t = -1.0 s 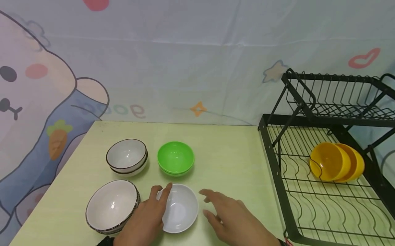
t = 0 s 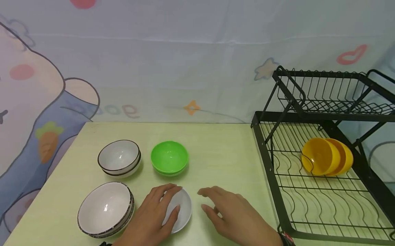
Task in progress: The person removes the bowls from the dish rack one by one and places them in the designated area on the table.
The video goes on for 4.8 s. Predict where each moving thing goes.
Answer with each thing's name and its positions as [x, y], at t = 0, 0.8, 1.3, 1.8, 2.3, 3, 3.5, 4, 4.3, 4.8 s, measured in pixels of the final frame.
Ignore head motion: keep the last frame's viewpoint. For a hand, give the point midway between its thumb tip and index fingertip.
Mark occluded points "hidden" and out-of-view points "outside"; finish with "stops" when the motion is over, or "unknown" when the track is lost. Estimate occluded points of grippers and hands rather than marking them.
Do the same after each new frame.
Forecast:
left hand: [187, 192] [196, 198] [196, 198] [198, 201] [198, 200] [198, 200] [199, 200] [199, 201] stops
right hand: [205, 194] [226, 177] [249, 168] [269, 165] [306, 155] [320, 143] [316, 144] [311, 144] [312, 144] [314, 146]

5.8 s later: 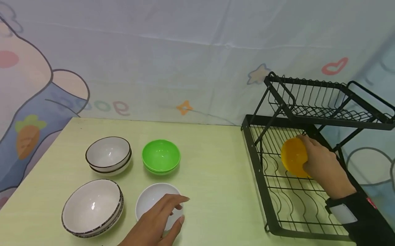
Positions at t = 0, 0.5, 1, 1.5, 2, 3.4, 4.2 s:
yellow plastic bowl: [298, 157] [291, 166] [277, 169] [251, 170] [234, 166] [205, 157] [204, 161]
right hand: [299, 148] [294, 156] [287, 160] [264, 157] [251, 152] [218, 155] [217, 157]

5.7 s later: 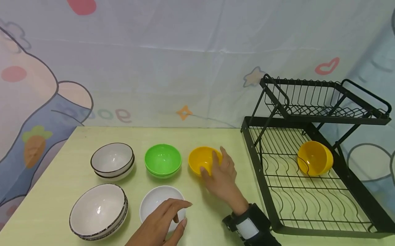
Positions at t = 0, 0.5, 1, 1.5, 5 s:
right hand: [213, 158] [215, 154] [230, 151] [267, 147] [318, 152]

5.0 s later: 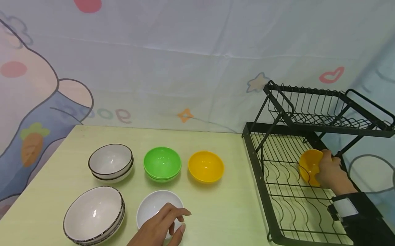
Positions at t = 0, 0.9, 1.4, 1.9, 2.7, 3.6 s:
yellow plastic bowl: [315, 167] [315, 163] [305, 163] [280, 164] [226, 157] [207, 163]
right hand: [320, 160] [326, 158] [316, 159] [287, 158] [238, 146] [221, 153]

